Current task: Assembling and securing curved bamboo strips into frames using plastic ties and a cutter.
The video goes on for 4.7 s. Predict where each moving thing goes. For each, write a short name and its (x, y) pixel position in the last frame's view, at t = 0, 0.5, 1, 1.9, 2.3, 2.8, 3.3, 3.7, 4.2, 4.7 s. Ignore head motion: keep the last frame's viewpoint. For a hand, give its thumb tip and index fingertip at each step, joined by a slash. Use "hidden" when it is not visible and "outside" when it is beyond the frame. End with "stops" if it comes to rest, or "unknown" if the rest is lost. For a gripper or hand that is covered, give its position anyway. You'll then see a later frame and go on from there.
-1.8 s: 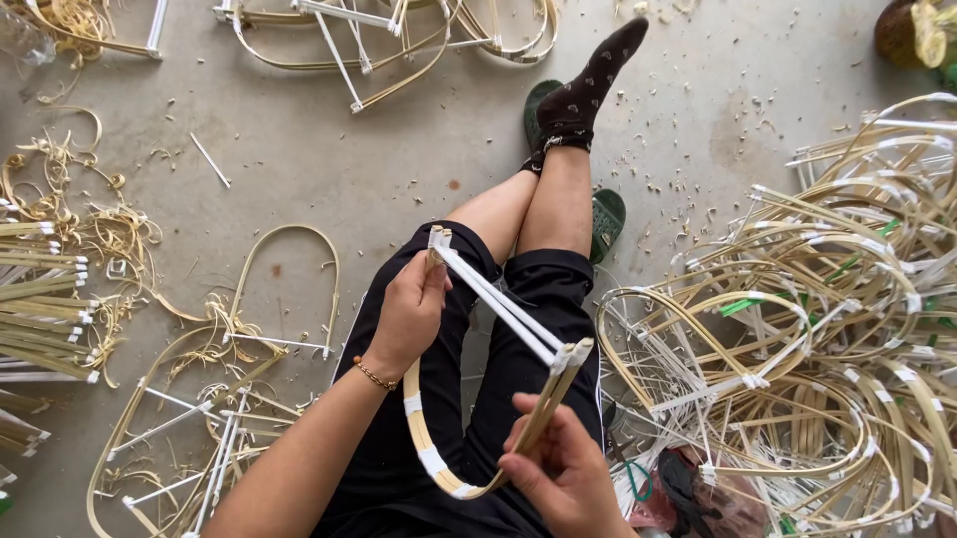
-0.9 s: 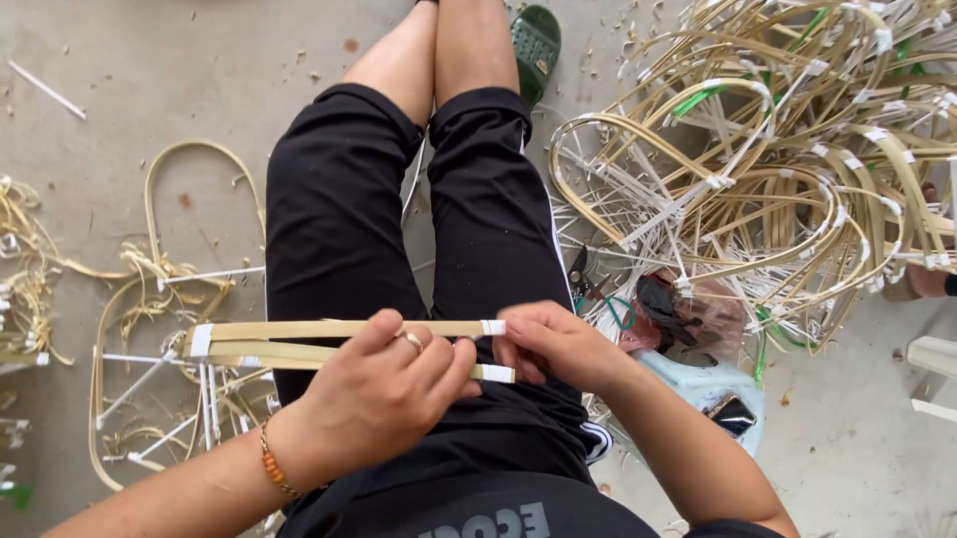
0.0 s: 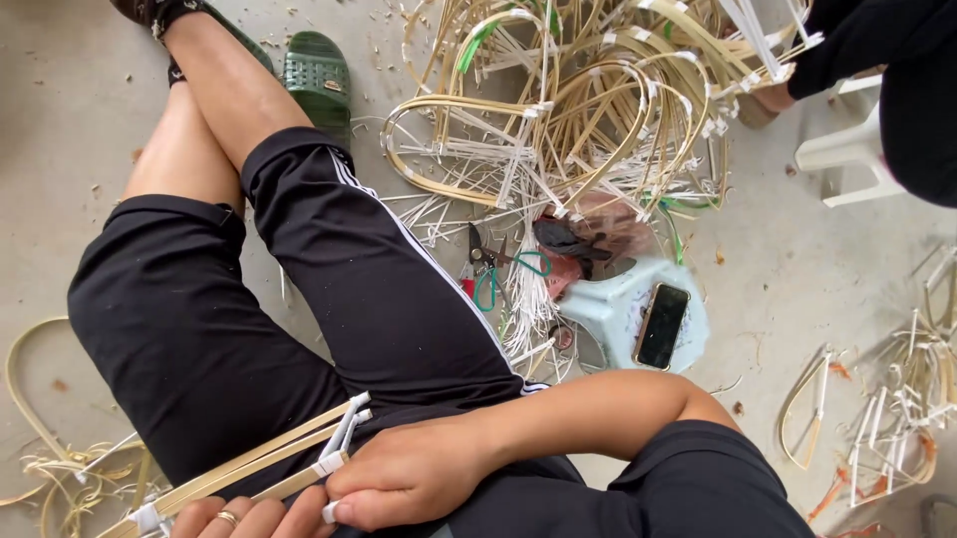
U-shaped bamboo frame with white crossbars: (247, 478) (214, 444) (181, 428) (241, 534) (275, 515) (217, 511) (312, 523) (331, 517) (306, 528) (325, 514)
red-handled pruning shears: (477, 262) (477, 262) (477, 262) (459, 264) (432, 271) (357, 288) (326, 324) (115, 449) (168, 470) (145, 488)
left hand: (333, 520)/(310, 490) (304, 429)/(319, 394) (154, 348)/(147, 307) (220, 364)/(217, 316) (234, 373)/(241, 343) (232, 375)/(234, 348) (272, 383)/(287, 349) (283, 394)/(297, 355) (270, 390)/(284, 358) (286, 386)/(305, 366)
right hand: (344, 517)/(371, 512) (376, 363)/(372, 390) (496, 317)/(506, 306) (465, 271)/(484, 257) (465, 257)/(465, 249) (471, 239)/(461, 222) (474, 305)/(449, 252) (408, 382)/(416, 365) (437, 414)/(388, 338) (428, 419)/(377, 347)

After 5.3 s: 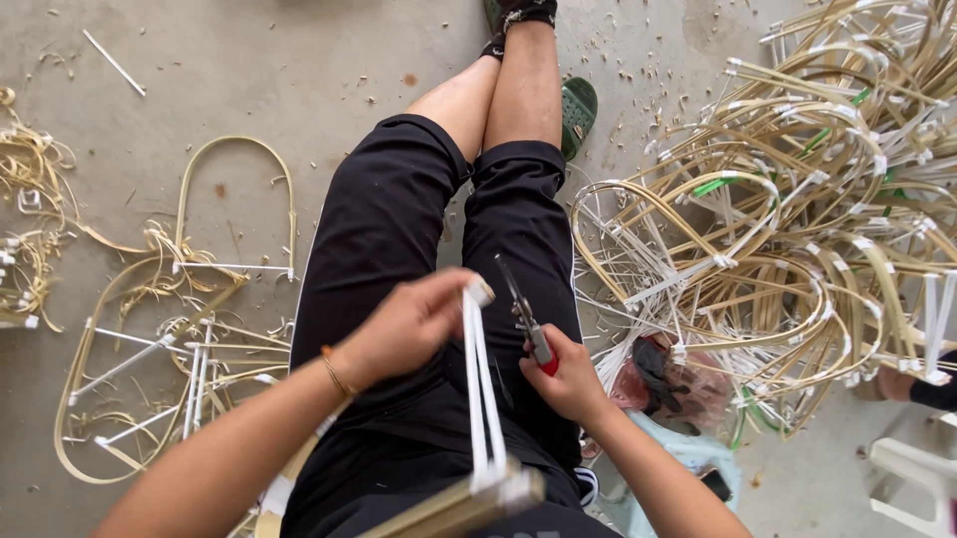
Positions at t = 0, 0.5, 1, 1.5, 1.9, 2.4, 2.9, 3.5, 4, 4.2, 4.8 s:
U-shaped bamboo frame with white crossbars: (419, 441) (383, 384) (392, 384) (388, 333) (386, 373) (374, 408) (388, 356) (365, 409) (427, 446) (425, 445) (414, 350)
red-handled pruning shears: (528, 321) (558, 267) (537, 378) (534, 404) (534, 404) (534, 404) (534, 404) (581, 366) (555, 364) (551, 366) (586, 302)
left hand: (463, 312)/(483, 296) (332, 284)/(390, 290) (434, 260)/(435, 281) (415, 265)/(442, 228) (461, 414)/(490, 376) (488, 459)/(481, 439) (492, 381)/(507, 345) (451, 258)/(471, 237) (482, 330)/(500, 325) (486, 337)/(503, 331) (436, 227)/(447, 219)
right hand: (525, 363)/(531, 347) (507, 325)/(506, 279) (561, 409)/(551, 336) (563, 303)/(536, 325) (516, 330)/(527, 363) (514, 450)/(540, 486) (532, 380)/(526, 406) (563, 429)/(547, 391) (544, 433)/(534, 346) (544, 433)/(533, 351) (558, 346)/(559, 313)

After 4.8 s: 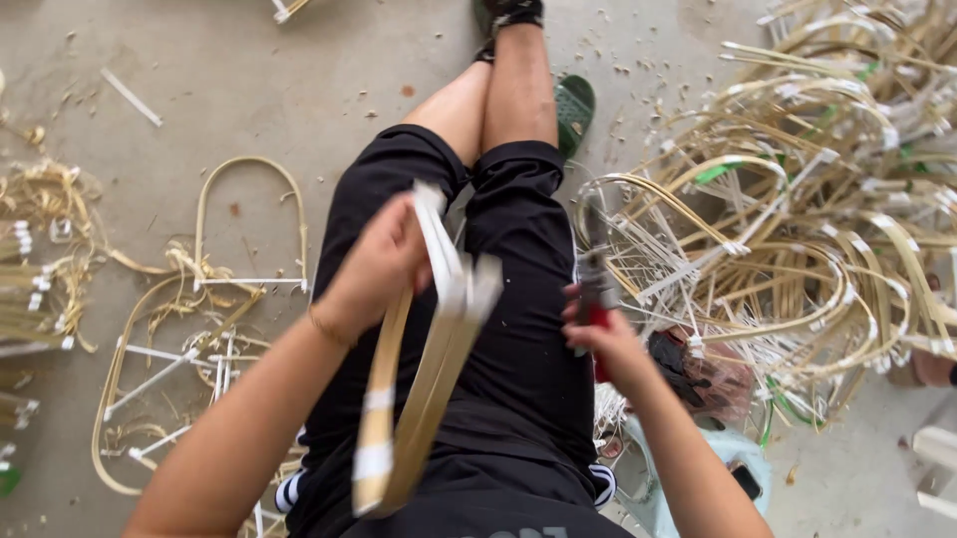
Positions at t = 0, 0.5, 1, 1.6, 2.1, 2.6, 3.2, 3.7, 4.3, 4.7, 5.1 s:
U-shaped bamboo frame with white crossbars: (419, 344) (475, 221) (375, 193) hidden hidden hidden hidden hidden hidden hidden hidden
red-handled pruning shears: (595, 284) hidden hidden (595, 352) hidden hidden hidden hidden hidden hidden hidden
U-shaped bamboo frame with white crossbars: (650, 239) (650, 239) (650, 239) (650, 239) (631, 261) (588, 296) (439, 175) (505, 194) (495, 197) (498, 199) (482, 286)
left hand: (431, 219)/(442, 210) (368, 120)/(393, 120) (209, 113)/(220, 91) (386, 166)/(360, 124) (397, 184)/(383, 158) (502, 204)/(499, 237) (383, 243)/(379, 255) (430, 295)/(421, 298) (440, 279)/(449, 293) (448, 297)/(446, 306) (421, 247)/(391, 193)
right hand: (573, 331)/(573, 297) (592, 338)/(589, 336) (573, 344)/(575, 337) (626, 259)/(642, 240) (661, 255)/(669, 250) (585, 344)/(608, 329) (636, 284)/(661, 249) (557, 282)/(541, 237) (521, 292)/(517, 275) (543, 256)/(535, 236) (555, 283)/(543, 250)

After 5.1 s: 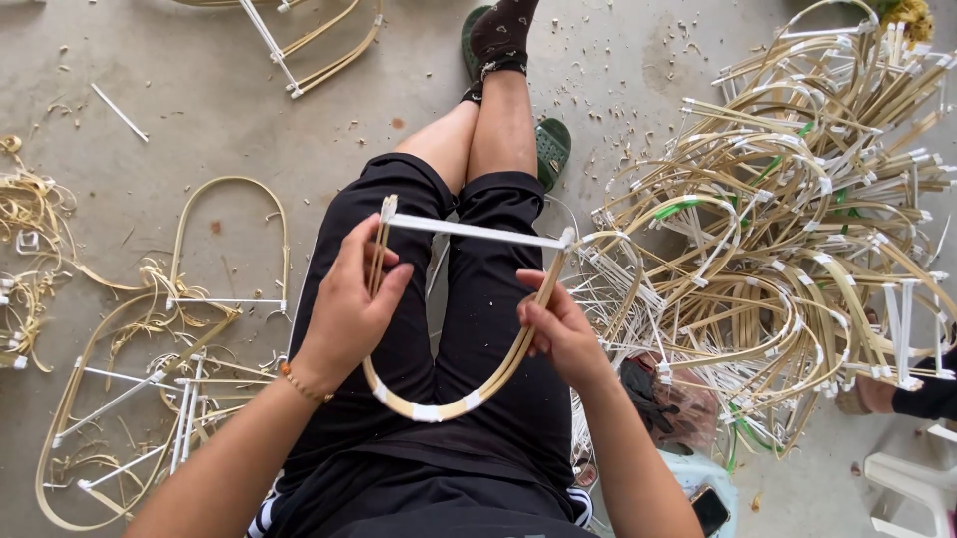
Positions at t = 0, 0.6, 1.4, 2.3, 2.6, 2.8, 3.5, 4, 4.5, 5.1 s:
U-shaped bamboo frame with white crossbars: (464, 306) (463, 321) (502, 290) (460, 293) (442, 312) (390, 171) (368, 81) stops
U-shaped bamboo frame with white crossbars: (621, 291) (621, 291) (621, 291) (621, 291) (621, 291) (621, 291) (651, 277) (531, 263) (507, 263) (532, 202)
left hand: (405, 269)/(378, 219) (382, 237)/(389, 219) (421, 262)/(438, 227) (399, 283)/(416, 255) (393, 273)/(412, 265) (319, 149)/(353, 159) (460, 250)/(443, 192) (451, 261)/(463, 230) (426, 254)/(451, 234) (444, 259)/(445, 196)
right hand: (531, 306)/(519, 276) (518, 366)/(515, 322) (649, 226)/(613, 212) (593, 241)/(570, 230) (535, 273)/(526, 264) (574, 252)/(581, 241) (707, 291)/(725, 256) (623, 280)/(641, 226) (579, 353)/(616, 252) (613, 286)/(600, 260)

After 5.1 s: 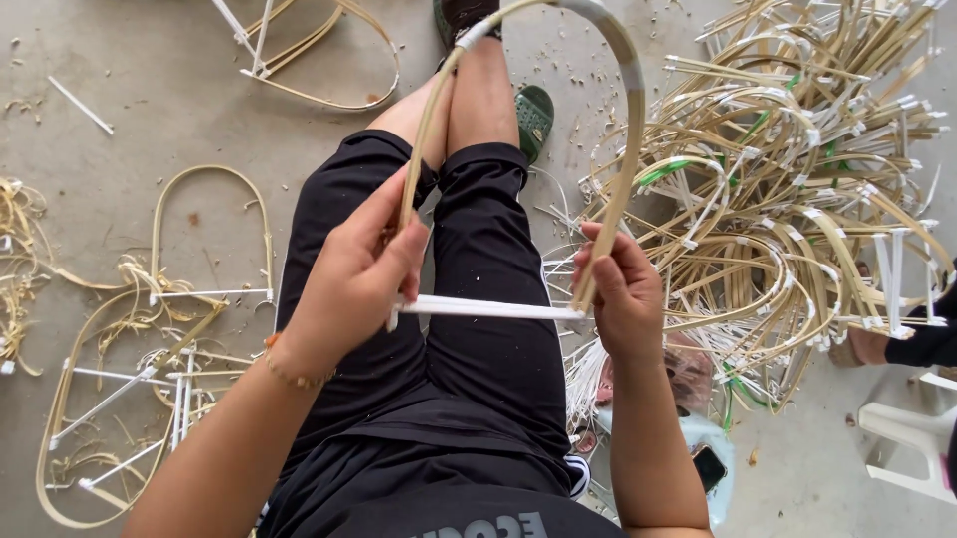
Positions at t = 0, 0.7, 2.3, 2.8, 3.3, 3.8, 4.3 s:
U-shaped bamboo frame with white crossbars: (516, 172) (514, 202) hidden outside hidden hidden hidden
U-shaped bamboo frame with green tie: (680, 202) (680, 202) (680, 202) (680, 202) (651, 240) (533, 278) (473, 307)
right hand: (602, 257)/(588, 232) (629, 236)/(595, 225) (507, 252)/(509, 212) (591, 272)/(607, 255) (681, 240)/(708, 233) (509, 403)/(506, 380) (572, 295)/(537, 283)

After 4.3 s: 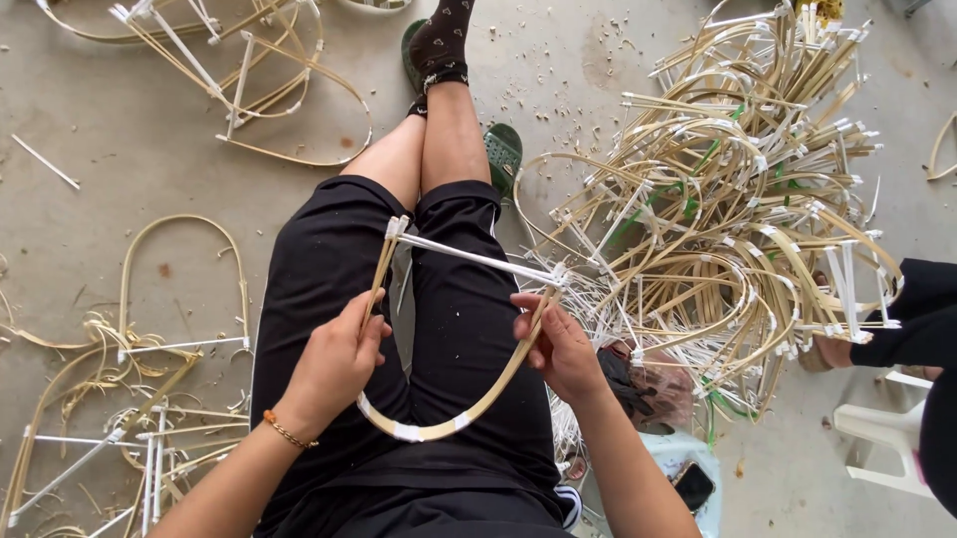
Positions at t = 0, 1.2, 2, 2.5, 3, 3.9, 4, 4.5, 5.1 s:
red-handled pruning shears: hidden hidden hidden hidden (519, 381) (501, 406) (493, 400) (472, 385) (497, 298)
U-shaped bamboo frame with green tie: (456, 329) (449, 362) (409, 421) (479, 381) (484, 346) (398, 495) (383, 499) (387, 492) (316, 369)
left hand: (381, 321)/(382, 293) (445, 356)/(466, 321) (483, 481)/(484, 450) (467, 455)/(484, 422) (359, 267)/(369, 247) (425, 363)/(449, 354) (424, 367)/(447, 363) (423, 362)/(440, 364) (262, 296)/(260, 245)
right hand: (551, 308)/(518, 299) (588, 337)/(558, 359) (508, 470)/(534, 503) (519, 398)/(512, 425) (509, 412)/(533, 392) (520, 480)/(495, 393) (509, 475)/(489, 388) (485, 427)/(473, 385) (464, 354)/(461, 309)

